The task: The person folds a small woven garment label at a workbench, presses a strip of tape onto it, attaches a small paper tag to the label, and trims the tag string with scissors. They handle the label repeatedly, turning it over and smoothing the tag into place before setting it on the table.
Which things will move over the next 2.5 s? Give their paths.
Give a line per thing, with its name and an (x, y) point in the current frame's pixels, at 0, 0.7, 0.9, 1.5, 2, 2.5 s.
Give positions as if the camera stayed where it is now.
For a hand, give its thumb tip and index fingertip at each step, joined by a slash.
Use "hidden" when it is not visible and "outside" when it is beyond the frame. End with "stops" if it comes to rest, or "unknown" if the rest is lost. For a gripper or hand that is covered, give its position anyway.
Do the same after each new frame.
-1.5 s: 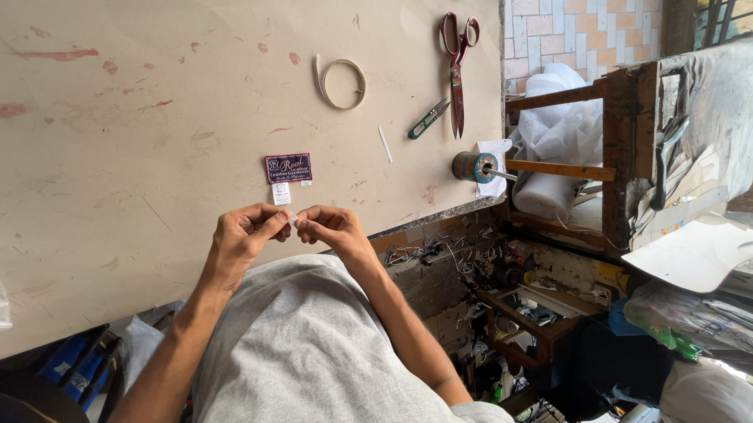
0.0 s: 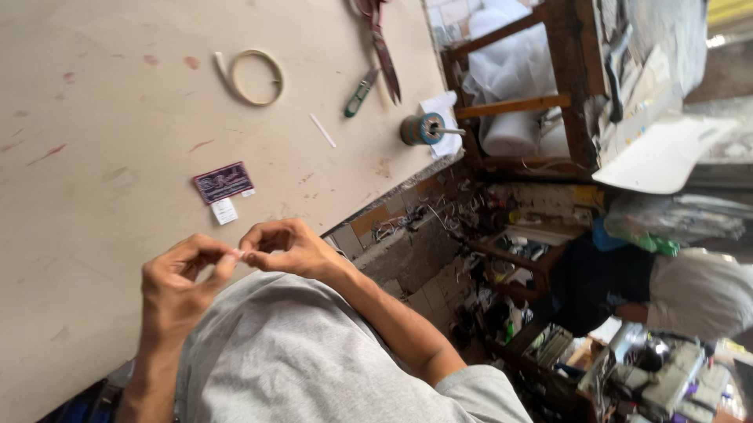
small white piece of tape: (239, 254) (265, 249) (269, 248) (261, 260) (316, 309) (384, 312)
left hand: (231, 257)/(230, 255) (252, 253)/(257, 251) (253, 248)/(262, 249) (252, 264)/(249, 261) (313, 311)/(310, 307) (384, 300)/(378, 298)
right hand: (247, 259)/(244, 257) (270, 255)/(272, 254) (275, 254)/(276, 254) (261, 268)/(267, 262) (321, 313)/(321, 311) (387, 316)/(393, 318)

